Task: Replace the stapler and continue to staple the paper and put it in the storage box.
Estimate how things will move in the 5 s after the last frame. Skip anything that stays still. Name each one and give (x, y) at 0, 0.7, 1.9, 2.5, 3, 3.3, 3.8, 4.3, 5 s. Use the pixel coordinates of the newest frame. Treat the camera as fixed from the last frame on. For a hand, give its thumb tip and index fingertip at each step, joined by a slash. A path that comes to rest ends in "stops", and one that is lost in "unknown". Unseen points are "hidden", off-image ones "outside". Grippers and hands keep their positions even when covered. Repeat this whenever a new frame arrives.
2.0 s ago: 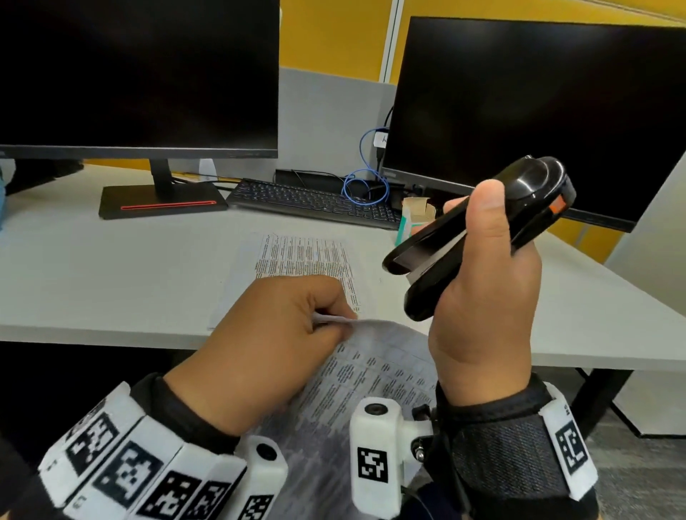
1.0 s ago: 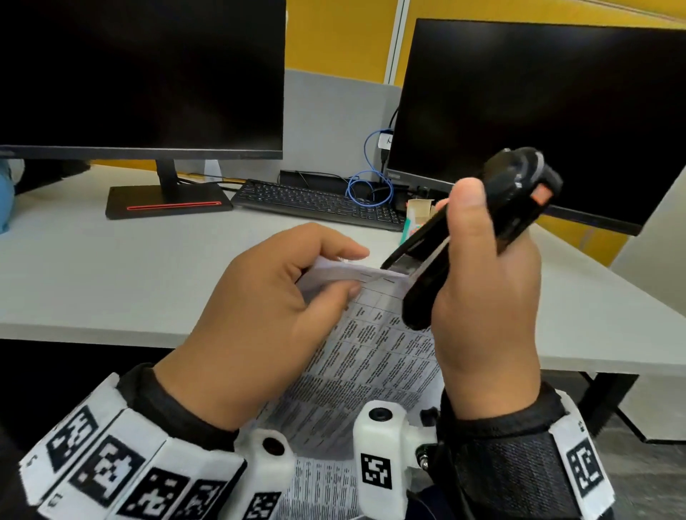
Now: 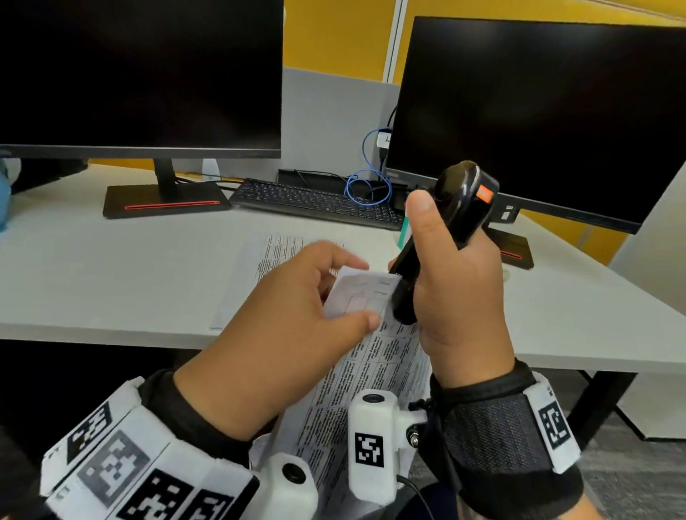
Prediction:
black stapler: (452, 231) (491, 241) (395, 308) stops
printed paper sheets: (359, 370) (373, 366) (285, 369) (301, 452) (305, 453) (297, 481) (298, 493) stops
printed paper sheets: (273, 268) (273, 268) (273, 268) (273, 268) (273, 268) (273, 268) (273, 268) (294, 287) (316, 299)
left hand: (378, 311)/(375, 276) (323, 326)/(355, 335) (285, 281)/(284, 284) (298, 369)/(316, 370) (288, 383)/(293, 392) (262, 419)/(276, 423) (290, 426)/(297, 422) (308, 341)/(308, 296) (260, 270)/(239, 287)
right hand: (421, 186)/(412, 239) (508, 188)/(480, 208) (371, 334)/(363, 324) (390, 380)/(371, 382) (375, 391)/(366, 397) (348, 416)/(341, 421) (322, 431)/(308, 418) (340, 359)/(332, 318) (351, 344)/(310, 310)

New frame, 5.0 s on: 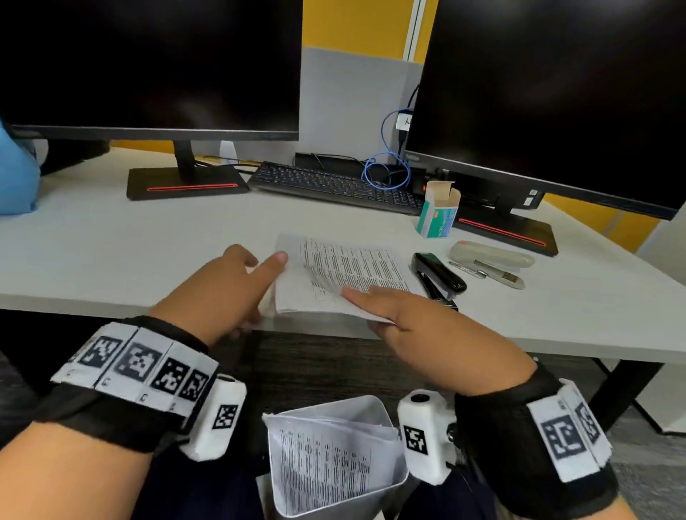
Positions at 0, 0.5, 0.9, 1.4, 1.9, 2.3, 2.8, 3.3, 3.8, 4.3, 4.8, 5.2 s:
black stapler: (437, 278) (437, 278) (437, 278) (437, 278) (430, 266) (497, 161) hidden hidden hidden hidden hidden hidden
printed paper sheets: (343, 277) (354, 310) (351, 325) (360, 355) (345, 368) (352, 363) (383, 353) (401, 348) (383, 320) (378, 345) (383, 339) (382, 323)
left hand: (284, 249)/(262, 267) (298, 292)/(308, 257) (294, 291)/(306, 261) (317, 278)/(328, 272) (315, 273)/(324, 279) (341, 270)/(338, 287) (404, 273)/(383, 292) (417, 295)/(401, 294) (342, 275)/(360, 277) (378, 250)/(374, 266) (396, 264)/(386, 273) (345, 281)/(373, 277)
right hand: (373, 324)/(333, 290) (411, 252)/(419, 236) (441, 258)/(457, 231) (458, 254)/(434, 247) (426, 278)/(442, 278) (467, 176)/(477, 173) (461, 153)/(445, 183) (445, 160)/(430, 193) (531, 180)/(476, 189) (498, 148)/(456, 193) (474, 145)/(448, 206) (514, 173)/(461, 193)

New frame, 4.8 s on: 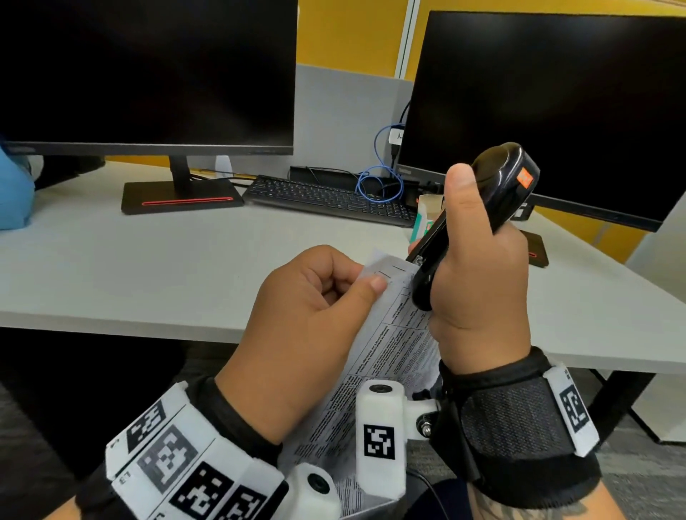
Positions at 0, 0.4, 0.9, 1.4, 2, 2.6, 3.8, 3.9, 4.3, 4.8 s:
black stapler: (477, 220) (495, 236) (512, 247) (474, 224) (473, 232) (512, 246) (518, 230) (544, 225) (535, 223) (537, 206)
printed paper sheets: (375, 354) (375, 337) (367, 338) (385, 360) (372, 370) (376, 329) (376, 359) (374, 355) (371, 359) (369, 360)
left hand: (386, 280)/(376, 289) (337, 297)/(363, 293) (353, 277)/(375, 273) (391, 300)/(383, 265) (373, 311)/(389, 311) (339, 298)/(357, 301) (351, 327)/(374, 326) (350, 330)/(364, 337) (341, 329)/(358, 346) (330, 265)/(332, 263)
right hand: (457, 167)/(435, 225) (495, 195)/(446, 212) (516, 207)/(463, 211) (462, 170)/(425, 198) (484, 189)/(437, 204) (529, 210)/(480, 204) (544, 185)/(485, 196) (576, 179)/(512, 191) (559, 179)/(498, 191) (538, 151)/(499, 184)

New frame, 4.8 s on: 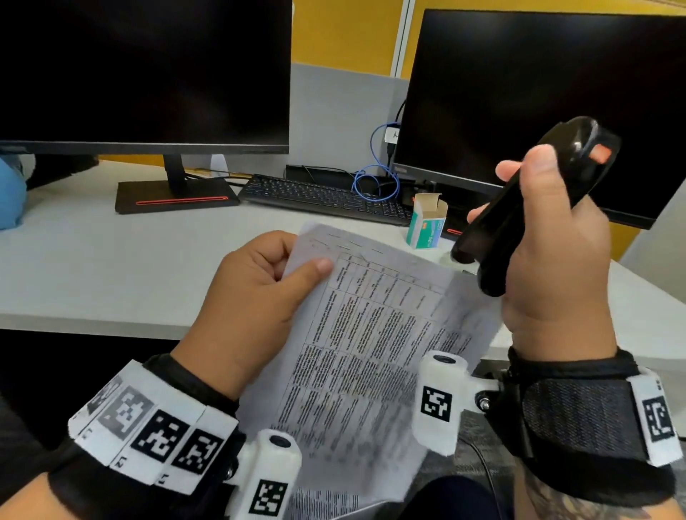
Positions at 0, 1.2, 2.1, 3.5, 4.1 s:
black stapler: (531, 204) (420, 289) stops
printed paper sheets: (364, 359) (341, 378) (336, 409) (328, 472) (326, 476)
left hand: (325, 264)/(327, 262) (305, 313)/(307, 309) (300, 340)/(297, 351) (276, 409)/(284, 416) (286, 427)/(300, 396)
right hand: (531, 149)/(493, 182) (404, 341)/(392, 333) (409, 348)/(396, 354) (368, 418)/(362, 424) (364, 439)/(340, 405)

